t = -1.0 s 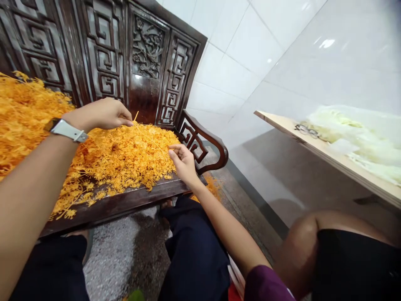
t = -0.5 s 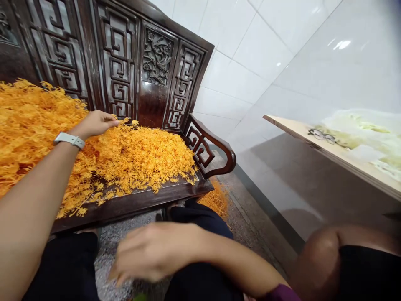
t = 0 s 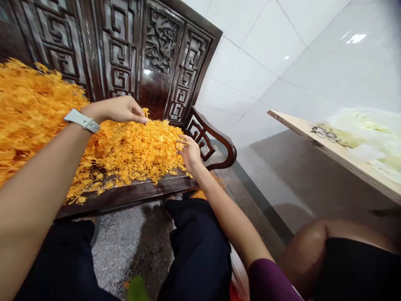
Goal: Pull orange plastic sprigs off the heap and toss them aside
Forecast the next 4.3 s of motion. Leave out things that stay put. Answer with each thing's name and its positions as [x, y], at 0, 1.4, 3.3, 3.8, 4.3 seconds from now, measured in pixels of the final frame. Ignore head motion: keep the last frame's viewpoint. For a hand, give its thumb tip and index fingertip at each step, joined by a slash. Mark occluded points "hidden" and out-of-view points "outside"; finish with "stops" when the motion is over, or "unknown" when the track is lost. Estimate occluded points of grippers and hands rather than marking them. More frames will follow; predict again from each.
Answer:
branched orange plastic sprig: [154, 125] [152, 113] [160, 120] [138, 109] [115, 80]
left hand: [146, 123]/[145, 123] [143, 109]/[136, 110] unknown
right hand: [183, 135]/[178, 137] [172, 142]/[171, 142] [180, 122]/[176, 126] [170, 140]/[176, 154] [204, 117]/[181, 134]

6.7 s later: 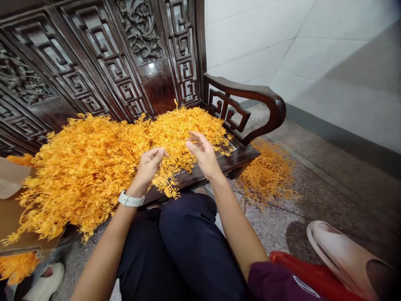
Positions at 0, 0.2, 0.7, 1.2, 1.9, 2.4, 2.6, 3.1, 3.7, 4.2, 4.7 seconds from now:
branched orange plastic sprig: [168, 167] [167, 174] [165, 170] [164, 165] [157, 164] [137, 154] [148, 161] [152, 161] [162, 172] [162, 167] [151, 163]
small orange plastic tuft: hidden hidden hidden hidden hidden [199, 188] [211, 211] hidden hidden hidden hidden
left hand: [165, 148]/[167, 157] [166, 150]/[168, 159] [160, 148]/[162, 158] [143, 140]/[149, 152] [134, 146]/[141, 153] [127, 146]/[128, 153] [136, 145]/[138, 154] [136, 147]/[139, 154] [159, 144]/[164, 150] [151, 145]/[153, 151] [141, 143]/[144, 147]
right hand: [195, 139]/[198, 132] [173, 154]/[173, 146] [179, 152]/[183, 154] [176, 167]/[176, 164] [182, 169]/[187, 174] [195, 189]/[202, 195] [212, 221]/[214, 225] [181, 121]/[168, 126] [179, 163]/[179, 163] [193, 154]/[196, 161] [203, 150]/[201, 153]

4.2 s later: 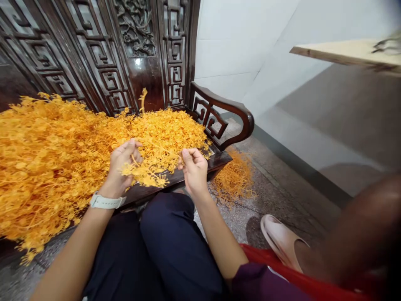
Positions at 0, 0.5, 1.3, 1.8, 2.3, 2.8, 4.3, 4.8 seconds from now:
branched orange plastic sprig: [149, 163] [136, 158] [154, 162] [154, 163] [157, 164] [176, 166] [143, 161] [141, 166]
left hand: [139, 138]/[140, 145] [127, 135]/[128, 140] [149, 140]/[155, 142] [148, 138]/[153, 139] [143, 143]/[145, 144] [159, 154]/[161, 156] [131, 142]/[132, 151] [135, 146]/[137, 153]
right hand: [183, 151]/[184, 159] [199, 146]/[194, 150] [185, 149]/[186, 150] [185, 155]/[184, 152] [175, 181]/[179, 185] [209, 192]/[215, 202] unknown

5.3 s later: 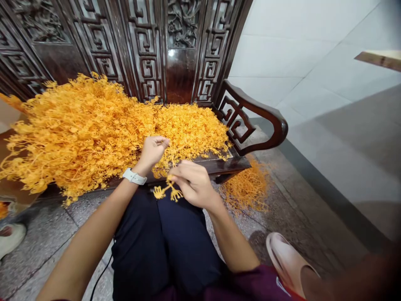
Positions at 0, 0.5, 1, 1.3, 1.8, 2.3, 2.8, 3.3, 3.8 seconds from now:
branched orange plastic sprig: [169, 159] [163, 152] [173, 146] [171, 143] [151, 148] [164, 151] [179, 146] [192, 140] [200, 121]
forked orange plastic tuft: [168, 191] [266, 11] hidden hidden hidden hidden hidden hidden hidden
left hand: [169, 140]/[166, 147] [164, 137]/[164, 146] [165, 131]/[165, 140] [159, 129]/[162, 139] [141, 128]/[144, 139] [157, 131]/[159, 139] [168, 127]/[168, 135] [181, 125]/[174, 133] [177, 90]/[176, 100]
right hand: [174, 177]/[170, 183] [216, 177]/[199, 170] [178, 152]/[180, 145] [175, 158]/[175, 159] [191, 198]/[194, 202] [203, 145]/[199, 139] [181, 160]/[181, 160] [226, 149]/[226, 153] [233, 166]/[226, 168]

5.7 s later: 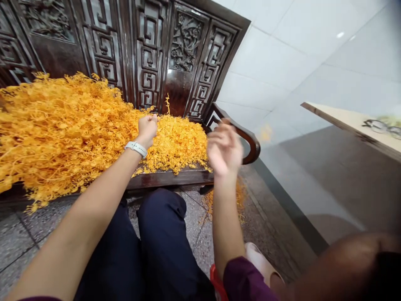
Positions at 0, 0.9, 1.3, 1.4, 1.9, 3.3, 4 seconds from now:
branched orange plastic sprig: [167, 130] [206, 138] [216, 147] [216, 146] [202, 154] [159, 143] [159, 125]
left hand: [156, 117]/[158, 124] [198, 129]/[194, 136] [202, 141]/[198, 149] [204, 139]/[200, 149] [215, 146]/[216, 141] [156, 132]/[154, 132] [172, 132]/[173, 136]
right hand: [188, 181]/[194, 176] [218, 143]/[217, 149] [245, 144]/[241, 150] [245, 148]/[239, 150] [221, 151]/[220, 154] [191, 126]/[186, 140] [171, 142]/[170, 138]

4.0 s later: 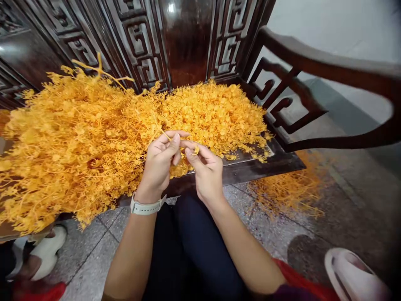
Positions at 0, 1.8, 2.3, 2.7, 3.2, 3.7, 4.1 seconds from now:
branched orange plastic sprig: [157, 125] [176, 157] [170, 153] [180, 155] [188, 170] [169, 152] [181, 157]
left hand: [183, 134]/[187, 137] [164, 132]/[169, 137] [160, 129]/[163, 133] [164, 125]/[164, 130] [178, 142]/[171, 132] [153, 131]/[152, 133] [170, 132]/[173, 136]

